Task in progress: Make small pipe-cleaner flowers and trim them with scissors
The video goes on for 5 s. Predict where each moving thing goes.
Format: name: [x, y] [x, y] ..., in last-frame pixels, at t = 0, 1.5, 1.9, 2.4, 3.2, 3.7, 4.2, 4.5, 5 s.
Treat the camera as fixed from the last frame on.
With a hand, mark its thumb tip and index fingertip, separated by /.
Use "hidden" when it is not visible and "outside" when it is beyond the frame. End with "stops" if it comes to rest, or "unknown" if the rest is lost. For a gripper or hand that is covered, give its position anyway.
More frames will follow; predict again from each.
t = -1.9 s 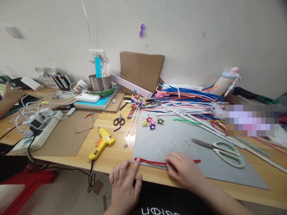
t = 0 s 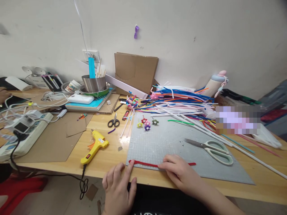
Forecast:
red pipe cleaner with looped end: [152, 165] [153, 165] [153, 165] [153, 165] [159, 162] [168, 152] [159, 144] [159, 144] [161, 148]
large scissors with pale green handles: [209, 148] [209, 148] [209, 148] [209, 148] [209, 148] [209, 148] [206, 146] [206, 148] [191, 161]
left hand: [129, 177]/[133, 162] [130, 177]/[133, 162] [130, 177]/[133, 162] [130, 177]/[133, 162] [154, 163]/[157, 155] [176, 152]/[175, 152] [170, 139]/[166, 143] [171, 139]/[167, 142] [182, 142]/[179, 144]
right hand: [168, 169]/[159, 170] [168, 168]/[163, 170] [168, 169]/[163, 172] [165, 167]/[164, 172] [167, 160]/[165, 163] [180, 148]/[178, 151] [212, 150]/[207, 146] [211, 152]/[208, 150] [193, 170]/[199, 165]

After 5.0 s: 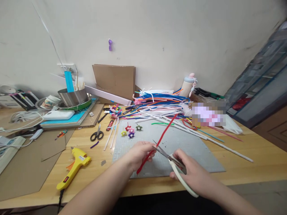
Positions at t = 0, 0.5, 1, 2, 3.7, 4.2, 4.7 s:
red pipe cleaner with looped end: [150, 153] [151, 153] [154, 150] [151, 148] [135, 149] stops
large scissors with pale green handles: [173, 162] [175, 162] [179, 156] [176, 152] [168, 155] stops
left hand: [157, 148]/[155, 150] [164, 148]/[160, 150] [170, 143]/[168, 146] [166, 140]/[164, 143] unknown
right hand: [172, 173]/[177, 166] [171, 165]/[180, 168] [173, 154]/[179, 162] [169, 151]/[177, 155] unknown

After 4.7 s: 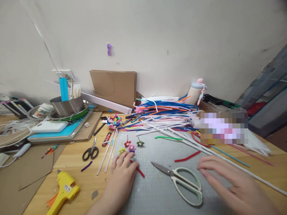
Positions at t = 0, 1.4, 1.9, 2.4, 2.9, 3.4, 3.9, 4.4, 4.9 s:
plain red pipe cleaner piece: [188, 158] [188, 158] [188, 158] [180, 169] [168, 186] [166, 181] [170, 182] [167, 185] [154, 178]
green pipe cleaner piece: [169, 138] [179, 158] [177, 158] [179, 163] [147, 170] [148, 167] [152, 175] [163, 191] [171, 194]
large scissors with pale green handles: [176, 177] [201, 152] [166, 142] stops
left hand: [134, 168]/[139, 166] [107, 172]/[114, 163] [111, 170]/[117, 161] [112, 166]/[117, 159] [140, 168]/[138, 154] [145, 167]/[142, 163] [145, 174]/[141, 178] [150, 178]/[146, 177] [153, 177]/[150, 172]
right hand: [199, 175]/[195, 169] [208, 150]/[205, 147] [176, 139]/[171, 135] [185, 161]/[186, 164] [156, 177]/[160, 179] [154, 170]/[157, 174] [159, 175]/[163, 176] [155, 175]/[157, 179] [154, 180]/[158, 183]

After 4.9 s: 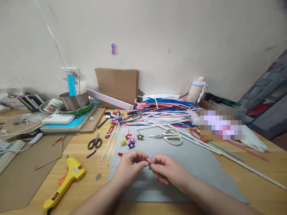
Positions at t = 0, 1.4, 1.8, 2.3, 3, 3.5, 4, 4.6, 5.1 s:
red pipe cleaner with looped end: [121, 155] [121, 155] [121, 155] [121, 155] [121, 155] [121, 155] [121, 155] [134, 161] [138, 162]
plain red pipe cleaner piece: [150, 164] [151, 160] [151, 162] [157, 157] [141, 119] [144, 124] [146, 126] stops
green pipe cleaner piece: [165, 177] [150, 162] [150, 164] [156, 159] [141, 121] [144, 126] [146, 128] stops
large scissors with pale green handles: [165, 137] [165, 137] [165, 137] [165, 137] [165, 137] [165, 137] [165, 137] [167, 143] [167, 144]
left hand: [149, 163]/[147, 159] [144, 164]/[141, 145] [142, 158]/[142, 162] [142, 159]/[143, 160] [119, 148]/[115, 142] [107, 145]/[96, 137] [111, 145]/[106, 132] [134, 165]/[138, 160] [134, 161]/[135, 163]
right hand: [150, 165]/[154, 168] [153, 162]/[154, 167] [152, 165]/[154, 168] [173, 158]/[176, 165] [147, 123]/[147, 122] [152, 125]/[153, 126] [172, 139]/[164, 134] [170, 147]/[164, 143] [140, 170]/[141, 162]

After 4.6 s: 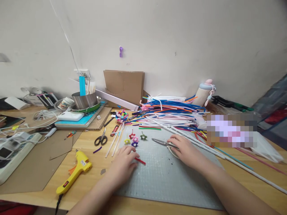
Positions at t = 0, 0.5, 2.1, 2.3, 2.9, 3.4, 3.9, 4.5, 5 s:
red pipe cleaner with looped end: [137, 159] [140, 161] [132, 160] [141, 161] [154, 163] [154, 164] [155, 162] [153, 169] [149, 157]
left hand: [136, 163]/[140, 159] [137, 159]/[138, 161] [125, 159]/[127, 161] [134, 160]/[136, 163] [151, 154]/[147, 156] [151, 155]/[147, 158] [148, 151]/[147, 155] [150, 155]/[148, 158] [151, 155]/[149, 157]
right hand: [173, 148]/[167, 145] [142, 169]/[143, 161] unknown

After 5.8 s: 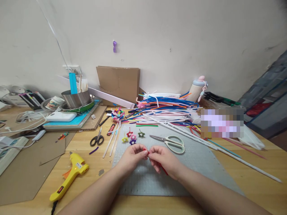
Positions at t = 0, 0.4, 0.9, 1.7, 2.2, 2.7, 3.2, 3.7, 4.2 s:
red pipe cleaner with looped end: [152, 158] [153, 157] [154, 160] [155, 161] [155, 161] [158, 163] [155, 160] [148, 153] [148, 154]
left hand: [150, 152]/[149, 154] [148, 149]/[146, 151] [150, 153]/[148, 154] [152, 155]/[150, 156] [150, 154]/[149, 152] [148, 151]/[146, 151] [145, 150]/[143, 150] [150, 156]/[147, 155] [151, 156]/[149, 157]

